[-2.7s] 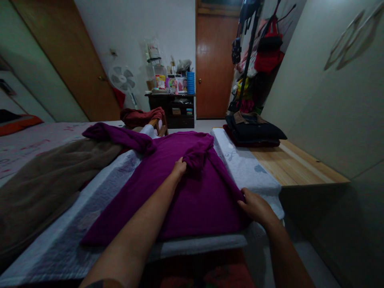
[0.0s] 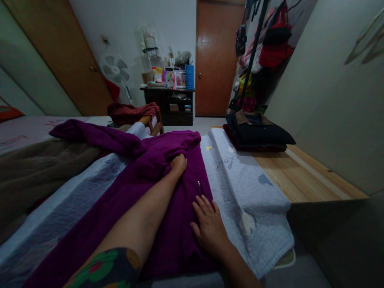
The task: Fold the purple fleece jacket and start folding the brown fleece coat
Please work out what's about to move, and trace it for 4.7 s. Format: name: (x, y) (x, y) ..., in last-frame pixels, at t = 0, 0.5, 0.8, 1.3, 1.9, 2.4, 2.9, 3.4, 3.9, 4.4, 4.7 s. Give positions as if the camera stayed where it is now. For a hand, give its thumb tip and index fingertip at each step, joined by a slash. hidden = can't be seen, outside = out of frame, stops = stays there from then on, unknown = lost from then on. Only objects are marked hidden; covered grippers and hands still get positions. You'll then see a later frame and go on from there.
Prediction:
purple fleece jacket: (165, 180) (159, 186) (159, 188) (159, 184) (159, 189) (154, 195) (153, 200) (153, 199) (153, 200) (155, 194) (154, 194)
left hand: (188, 160)/(186, 158) (198, 179)/(197, 171) (195, 176)/(189, 165) (189, 164)/(188, 154) (192, 182)/(191, 172) (193, 231)/(198, 230) (188, 272)/(194, 256) (183, 261)/(193, 258) (192, 262)/(189, 267) (192, 223)/(197, 205) (193, 223)/(196, 204)
right hand: (192, 224)/(191, 203) (187, 231)/(189, 208) (186, 248)/(181, 225) (196, 197)/(195, 184) (195, 199)/(194, 185) (203, 233)/(198, 213) (217, 271)/(207, 237) (223, 266)/(216, 254) (223, 264)/(215, 261) (200, 236)/(199, 213) (202, 213)/(198, 208)

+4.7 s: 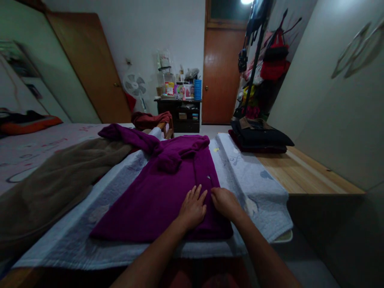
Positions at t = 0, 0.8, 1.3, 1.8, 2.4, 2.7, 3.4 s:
purple fleece jacket: (173, 181) (173, 180) (173, 179) (170, 178) (173, 174) stops
left hand: (204, 206)/(206, 192) (199, 178)/(202, 176) (196, 171)/(200, 166) (195, 171)/(195, 162) (195, 171)/(197, 163) stops
right hand: (212, 195)/(209, 193) (200, 178)/(201, 170) (204, 179)/(202, 174) (201, 168)/(201, 163) (199, 161)/(201, 155) stops

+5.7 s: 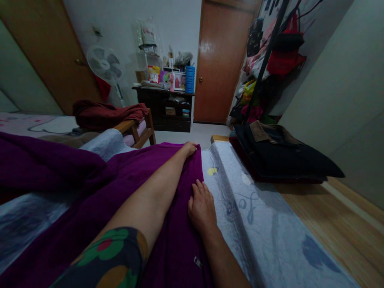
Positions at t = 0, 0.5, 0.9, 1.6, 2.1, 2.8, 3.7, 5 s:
purple fleece jacket: (144, 210) (151, 214) (152, 219) (145, 229) (144, 220) (143, 227) (132, 225) outside
left hand: (200, 149)/(200, 149) (201, 152)/(205, 147) (202, 163)/(202, 157) (198, 173)/(201, 167) (203, 165)/(201, 158) (200, 166)/(200, 165) (200, 177)/(203, 170) outside/(191, 258)
right hand: (193, 198)/(192, 184) (193, 198)/(193, 184) (193, 198)/(193, 184) (193, 198)/(193, 184) (192, 199)/(194, 184) (195, 198)/(194, 185) (193, 208)/(195, 191) outside

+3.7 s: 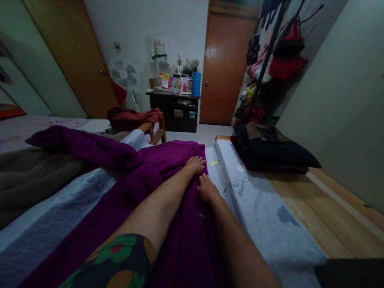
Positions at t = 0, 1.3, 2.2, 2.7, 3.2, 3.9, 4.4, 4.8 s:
purple fleece jacket: (156, 196) (144, 220) (146, 217) (140, 220) (140, 208) (137, 210) (135, 207) (133, 206)
left hand: (204, 167)/(207, 162) (191, 234)/(197, 213) (135, 193)/(131, 181) (104, 195)/(103, 188) (112, 187)/(97, 181) (103, 192)/(96, 190) (95, 188)/(75, 185) (76, 192)/(84, 187)
right hand: (198, 187)/(200, 176) (195, 260)/(200, 229) (194, 285)/(197, 247) (185, 184)/(183, 180) (179, 178)/(179, 170) (174, 172)/(176, 161) (170, 151)/(168, 149) (158, 160)/(156, 160)

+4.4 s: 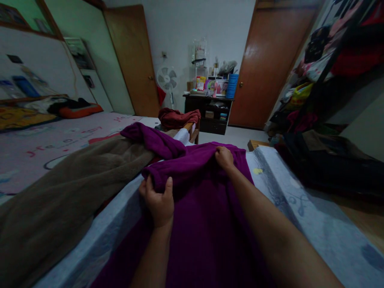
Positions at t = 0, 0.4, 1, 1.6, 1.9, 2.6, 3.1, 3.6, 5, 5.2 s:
purple fleece jacket: (192, 200) (191, 200) (193, 202) (191, 203) (190, 200) (194, 196) (197, 196) (196, 199) (197, 221) (199, 221)
left hand: (170, 178)/(156, 172) (159, 178)/(161, 175) (171, 181)/(168, 181) (160, 167)/(153, 156) (155, 167)/(143, 156) (196, 169)/(200, 167) (205, 177)/(199, 168) (197, 188)/(201, 179) (148, 226)/(152, 222) (155, 229)/(163, 225)
right hand: (218, 153)/(214, 150) (206, 160)/(204, 160) (192, 184)/(183, 168) (202, 165)/(192, 159) (206, 155)/(205, 153) unknown

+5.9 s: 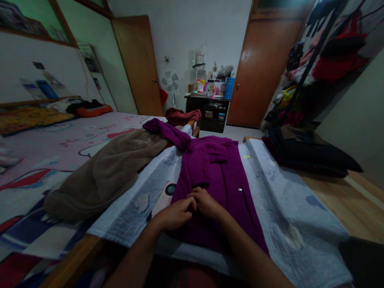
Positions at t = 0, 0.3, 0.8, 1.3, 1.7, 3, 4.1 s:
pink smartphone: (164, 198) (167, 198) (169, 197) (170, 195) (166, 190) hidden (159, 195)
left hand: (188, 214)/(195, 212) (166, 202)/(171, 197) (172, 209)/(166, 195) (170, 205)/(168, 195) (163, 198)/(167, 193) unknown
right hand: (194, 203)/(186, 197) (196, 193)/(194, 196) (220, 192)/(217, 191) (191, 215)/(180, 214) (173, 230)/(172, 228) (155, 255)/(147, 241) (151, 258)/(145, 242)

